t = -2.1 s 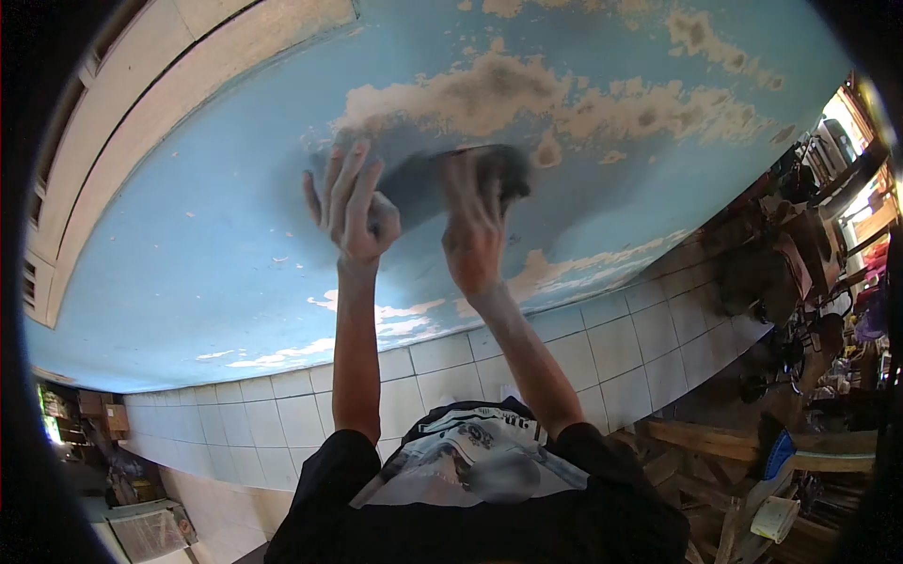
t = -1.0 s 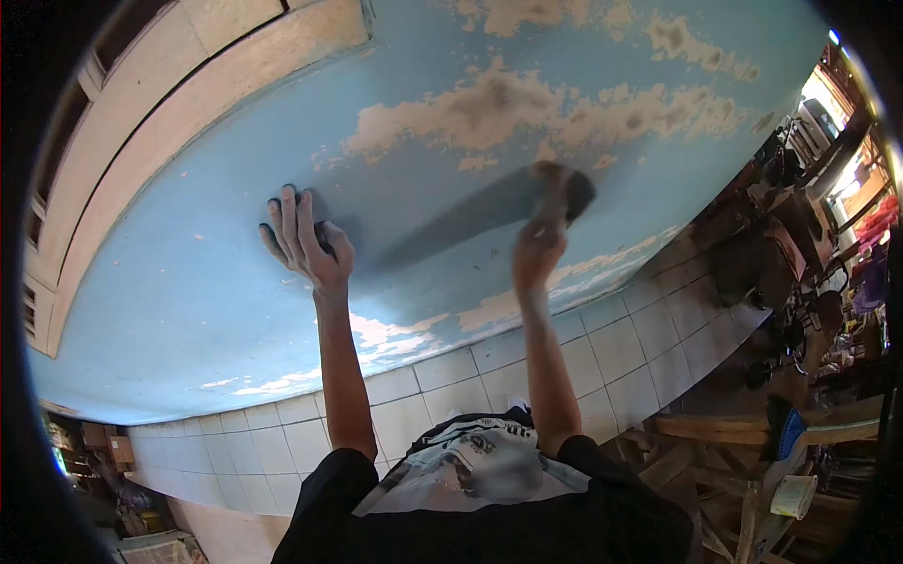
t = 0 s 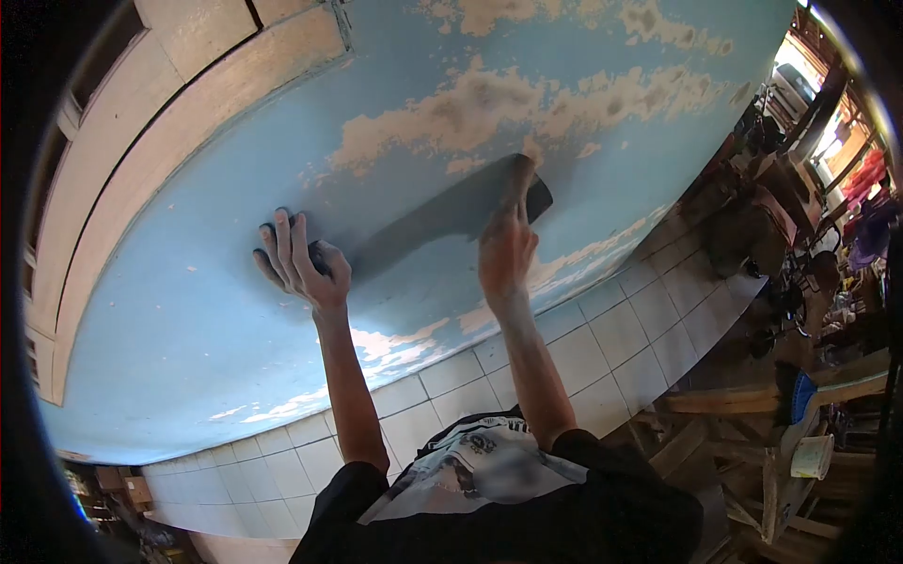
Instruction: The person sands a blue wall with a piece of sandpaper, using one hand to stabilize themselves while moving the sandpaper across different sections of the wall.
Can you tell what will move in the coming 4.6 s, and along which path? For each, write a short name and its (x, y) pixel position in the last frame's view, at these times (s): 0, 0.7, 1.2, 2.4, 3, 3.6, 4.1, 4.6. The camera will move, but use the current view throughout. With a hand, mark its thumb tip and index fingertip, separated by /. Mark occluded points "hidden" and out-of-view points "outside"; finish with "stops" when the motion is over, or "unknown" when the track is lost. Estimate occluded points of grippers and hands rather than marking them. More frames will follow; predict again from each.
dark folded sandpaper: (528, 195) (486, 211) (511, 203) (489, 211) (525, 203) (519, 198) (531, 190) (537, 195)
left hand: (312, 245)/(296, 214) (363, 214)/(374, 183) (400, 202)/(441, 179) (435, 190)/(467, 170) (432, 194)/(463, 176) (428, 181)/(467, 154) (425, 181)/(458, 161) (428, 179)/(458, 160)
right hand: (488, 227)/(507, 176) (465, 230)/(491, 179) (481, 221)/(509, 176) (444, 224)/(478, 185) (481, 207)/(502, 176) (486, 204)/(504, 170) (497, 196)/(521, 164) (502, 197)/(522, 168)

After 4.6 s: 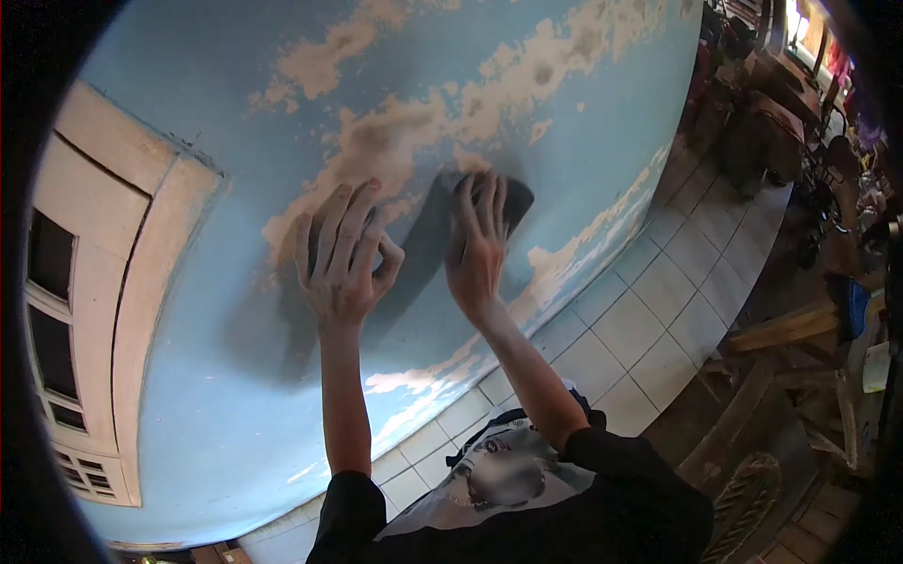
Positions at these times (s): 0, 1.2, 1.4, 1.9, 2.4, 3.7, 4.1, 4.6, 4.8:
dark folded sandpaper: (495, 202) (490, 194) (495, 187) (463, 217) (528, 158) (659, 54) (637, 75) (626, 92) (619, 93)
left hand: (371, 235)/(387, 208) (383, 237)/(398, 195) (384, 238)/(400, 200) (378, 237)/(393, 198) (377, 236)/(395, 206) (427, 194)/(433, 180) (513, 113)/(513, 91) (501, 115)/(501, 88) (504, 112)/(501, 90)
right hand: (461, 218)/(468, 181) (456, 207)/(467, 170) (464, 213)/(474, 178) (441, 253)/(428, 216) (490, 195)/(502, 150) (627, 55)/(646, 41) (634, 78)/(638, 59) (624, 111)/(617, 84) (614, 110)/(613, 84)

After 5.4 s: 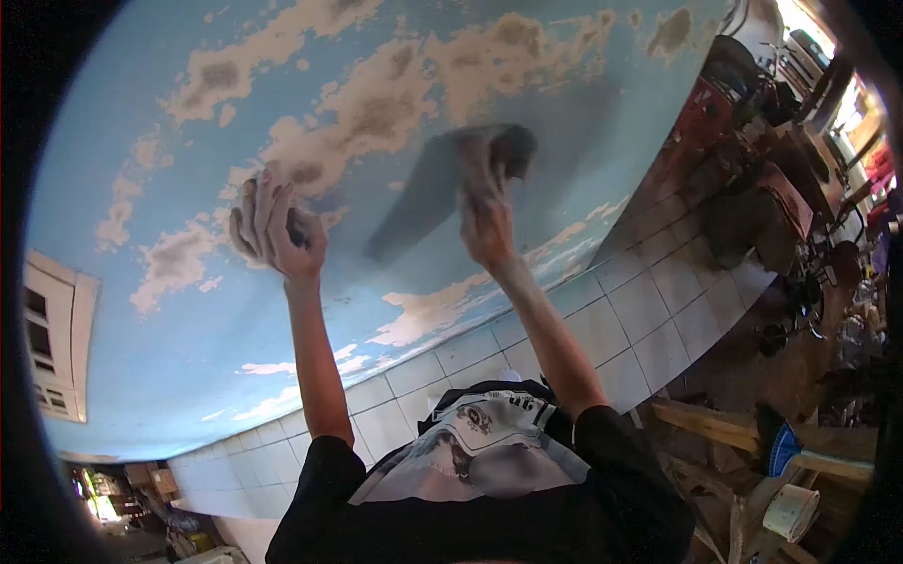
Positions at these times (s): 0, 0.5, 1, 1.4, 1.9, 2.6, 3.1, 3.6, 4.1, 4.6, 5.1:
dark folded sandpaper: (501, 151) (448, 186) (444, 191) (502, 156) (550, 157) (591, 145) (601, 127) (592, 118) (587, 135) (519, 143) (513, 150)
left hand: (289, 210)/(288, 186) (267, 216)/(262, 196) (268, 216)/(264, 195) (270, 216)/(268, 195) (270, 212)/(266, 193) (271, 211)/(268, 192) (282, 203)/(275, 186) (278, 206)/(271, 190) (368, 175)/(392, 140) (374, 170)/(386, 135) (375, 171)/(385, 136)
right hand: (465, 188)/(459, 150) (424, 209)/(411, 175) (415, 225)/(395, 196) (452, 189)/(453, 157) (505, 183)/(511, 140) (559, 163)/(562, 129) (582, 151)/(588, 114) (549, 154)/(550, 126) (524, 158)/(530, 134) (505, 179)/(499, 152) (496, 191)/(493, 162)

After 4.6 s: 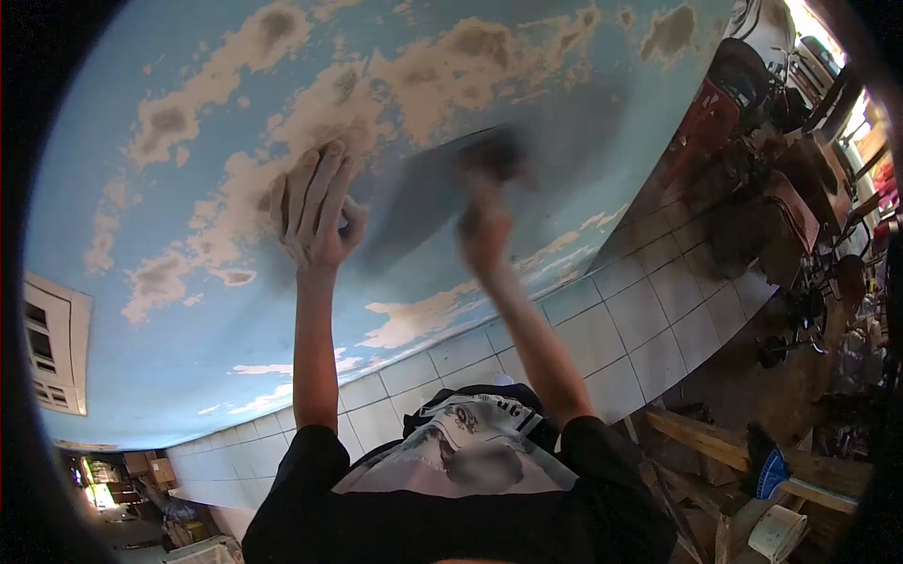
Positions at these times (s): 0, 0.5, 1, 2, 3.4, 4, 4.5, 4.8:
dark folded sandpaper: (497, 157) (489, 163) (538, 133) (530, 213) (497, 174) (491, 177) (494, 164) (459, 177)
left hand: (336, 194)/(344, 158) (334, 197)/(343, 161) (328, 205)/(338, 169) (327, 214)/(332, 188) (354, 197)/(366, 189) (350, 192)/(363, 186) stops
right hand: (482, 195)/(474, 167) (472, 206)/(467, 178) (508, 181)/(504, 155) (500, 227)/(511, 179) (461, 194)/(480, 158) (476, 193)/(484, 170) (477, 164)/(482, 173) (447, 181)/(454, 184)

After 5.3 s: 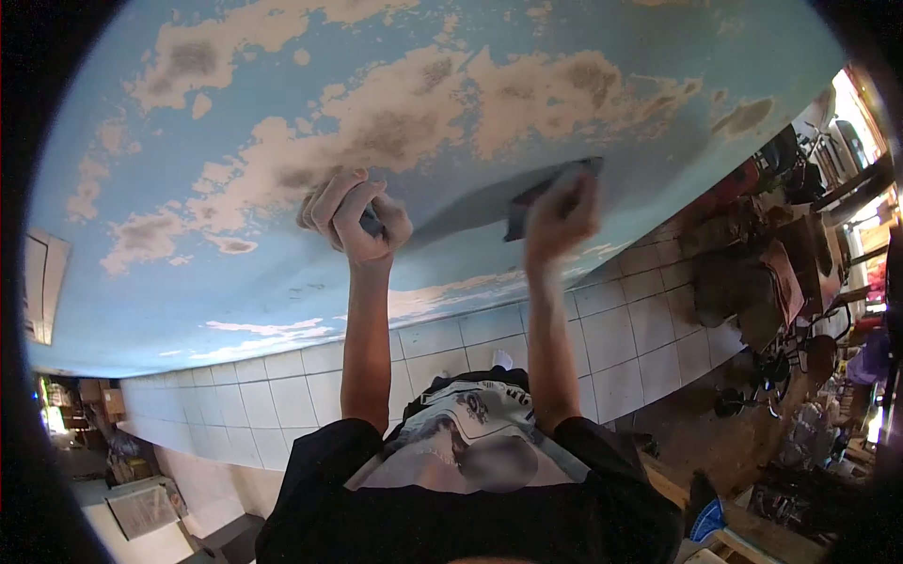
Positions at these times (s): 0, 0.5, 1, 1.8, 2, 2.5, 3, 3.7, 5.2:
dark folded sandpaper: (553, 196) (530, 190) (537, 197) (533, 190) (560, 192) (604, 165) (626, 193) (514, 187) (501, 223)
left hand: (369, 194)/(375, 182) (373, 189)/(389, 172) (380, 190)/(386, 174) (376, 185)/(379, 172) (375, 191)/(374, 175) (389, 193)/(384, 178) (347, 219)/(356, 212) (365, 209)/(368, 189) (320, 207)/(311, 169)
right hand: (527, 179)/(526, 188) (503, 194)/(509, 192) (533, 197)/(544, 184) (503, 193)/(508, 195) (539, 183)/(540, 190) (606, 169)/(593, 180) (657, 193)/(649, 201) (498, 203)/(518, 195) (489, 230)/(509, 201)

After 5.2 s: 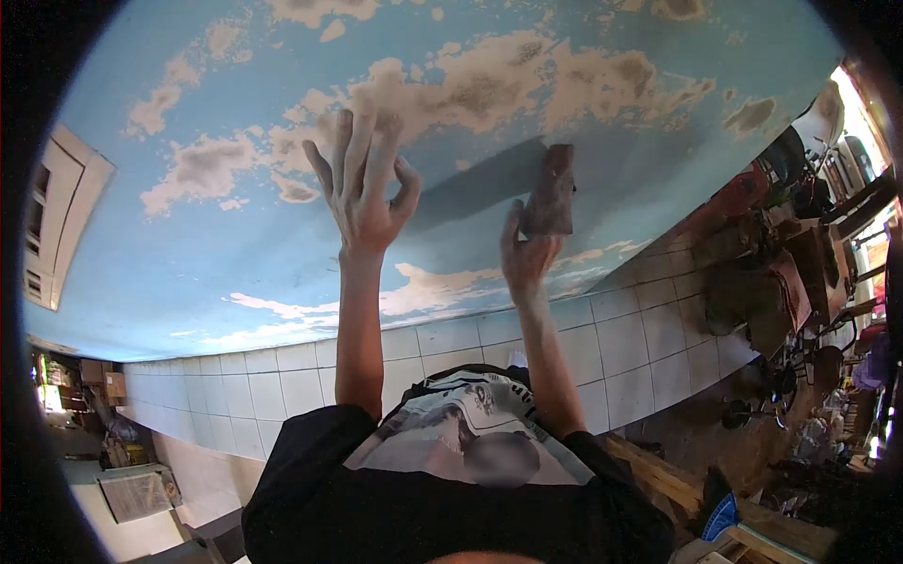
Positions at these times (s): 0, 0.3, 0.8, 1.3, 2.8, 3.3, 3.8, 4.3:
dark folded sandpaper: (550, 193) (540, 198) (525, 190) (561, 187) (535, 190) (539, 174) (579, 181) (627, 172)
left hand: (395, 159)/(401, 117) (389, 139)/(407, 95) (392, 140)/(416, 97) (390, 139)/(412, 97) (393, 140)/(417, 103) (393, 142)/(419, 103) (393, 143)/(415, 102) (415, 153)/(412, 108)
right hand: (539, 199)/(557, 174) (521, 200)/(537, 165) (491, 205)/(515, 159) (533, 209)/(560, 155) (524, 189)/(557, 163) (509, 176)/(537, 149) (554, 176)/(582, 152) (608, 157)/(651, 146)

